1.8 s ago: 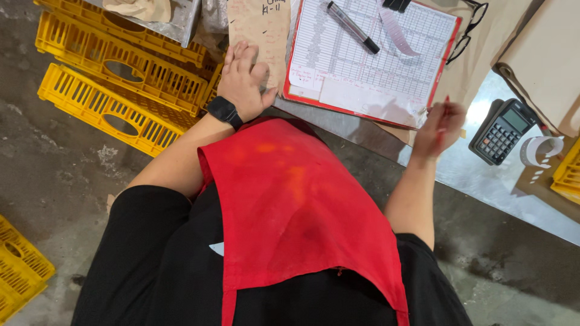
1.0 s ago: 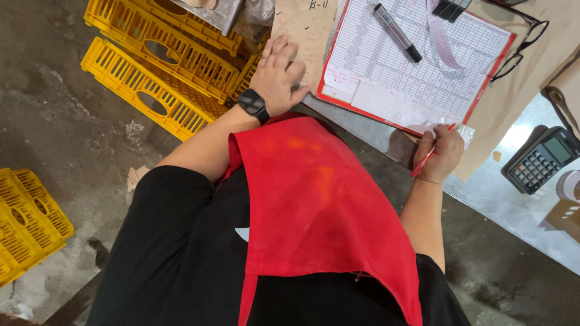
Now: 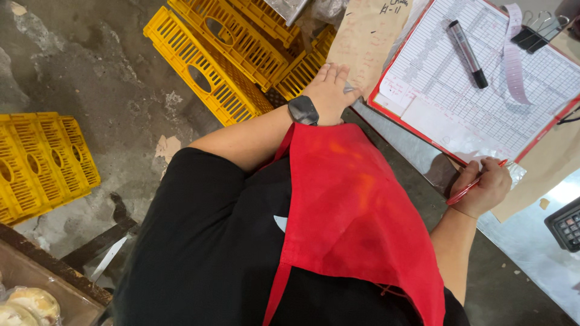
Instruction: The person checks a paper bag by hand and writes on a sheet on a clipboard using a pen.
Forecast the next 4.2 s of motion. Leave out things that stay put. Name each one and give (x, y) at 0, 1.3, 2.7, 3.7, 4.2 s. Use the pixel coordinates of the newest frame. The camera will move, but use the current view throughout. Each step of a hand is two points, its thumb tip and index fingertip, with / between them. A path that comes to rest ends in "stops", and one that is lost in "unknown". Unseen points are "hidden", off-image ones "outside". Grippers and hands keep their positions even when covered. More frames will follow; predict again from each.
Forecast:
left hand: (341, 123)/(360, 88) (339, 125)/(361, 93) (345, 112)/(361, 65) (343, 111)/(361, 67) (361, 102)/(362, 62)

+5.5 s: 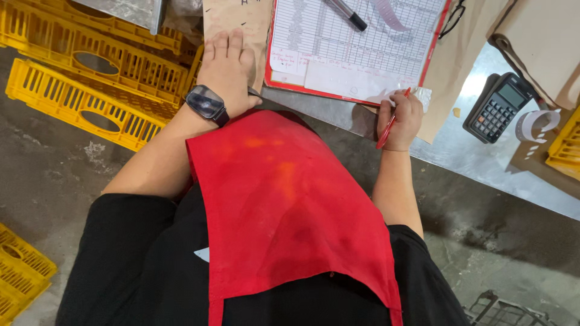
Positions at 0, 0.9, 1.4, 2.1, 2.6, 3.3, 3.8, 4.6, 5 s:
red pen: (392, 120) (414, 123) (432, 97) (436, 90) (437, 89) (438, 89) (437, 90) (436, 90) (455, 90)
left hand: (258, 100)/(246, 51) (255, 96)/(249, 48) (261, 87)/(253, 52) (259, 98)/(254, 52) (259, 96)/(253, 51) (260, 96)/(255, 50) (259, 96)/(254, 49) (259, 96)/(257, 52) (264, 91)/(260, 53)
right hand: (385, 101)/(392, 97) (415, 97)/(414, 86) (426, 72)/(422, 77) (425, 69)/(424, 71) (426, 68)/(425, 70) (426, 67)/(425, 70) (424, 68)/(424, 70) (425, 69)/(424, 71) (448, 69)/(452, 73)

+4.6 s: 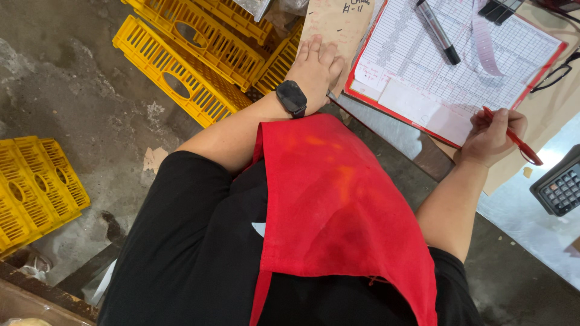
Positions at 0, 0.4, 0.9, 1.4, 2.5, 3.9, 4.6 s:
red pen: (512, 136) (534, 141) (516, 119) (506, 119) (504, 118) (504, 120) (508, 120)
left hand: (328, 98)/(340, 57) (334, 95)/(343, 59) (329, 98)/(343, 57) (329, 99)/(342, 56) (329, 99)/(343, 56) (335, 86)/(337, 59) (326, 98)/(336, 59)
right hand: (505, 112)/(503, 114) (532, 118)/(535, 123) (498, 95)/(506, 107) (486, 101)/(495, 108) (486, 100)/(493, 108) (485, 103)/(490, 110) (489, 102)/(495, 109)

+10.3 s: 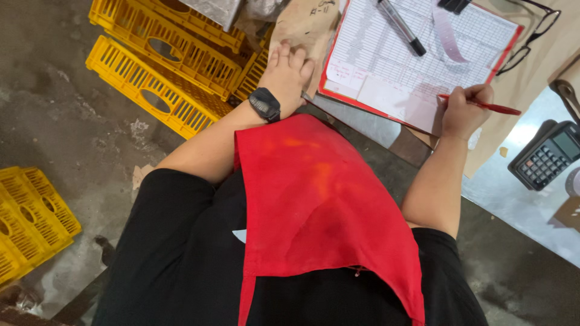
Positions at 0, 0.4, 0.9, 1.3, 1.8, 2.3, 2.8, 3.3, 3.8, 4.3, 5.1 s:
red pen: (479, 104) (488, 109) (504, 111) (541, 144) (433, 151) (427, 151) (425, 152) (426, 151) (426, 155) (426, 153) (424, 150)
right hand: (459, 92)/(465, 99) (466, 94)/(474, 100) (495, 93)/(495, 107) (552, 126)/(536, 135) (432, 132)/(436, 130) (421, 132)/(426, 130) stops

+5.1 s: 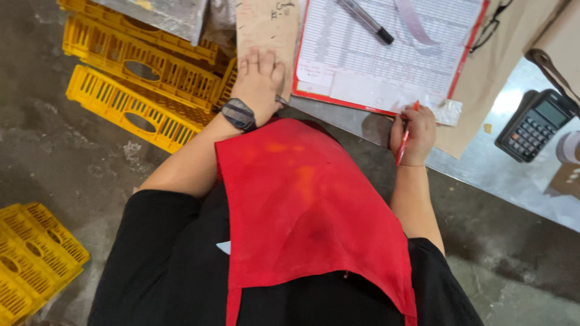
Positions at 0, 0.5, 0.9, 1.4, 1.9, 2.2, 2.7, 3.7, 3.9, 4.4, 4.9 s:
red pen: (406, 134) (406, 136) (406, 138) (406, 135) (410, 135) (408, 136) (409, 135) (454, 131) (477, 121) (489, 87) (493, 91)
brown paper bag with handwriting: (268, 36) (268, 36) (268, 36) (267, 39) (277, 42) (270, 56) (269, 47) (269, 40) stops
left hand: (283, 102)/(281, 62) (281, 100)/(282, 61) (285, 114)/(279, 65) (284, 119)/(279, 72) (278, 111)/(281, 80) (265, 128)/(275, 91) (252, 102)/(255, 93) (255, 108)/(267, 85) (255, 107)/(268, 86) (257, 108)/(269, 86) (258, 102)/(266, 94)
right hand: (399, 114)/(404, 114) (397, 116)/(403, 115) (395, 117)/(402, 114) (396, 117)/(402, 116) (399, 119)/(404, 116) (398, 120)/(403, 117) (398, 120)/(403, 116) (461, 114)/(453, 99) (481, 97)/(469, 99) (467, 67)/(474, 77) (473, 70)/(481, 81)

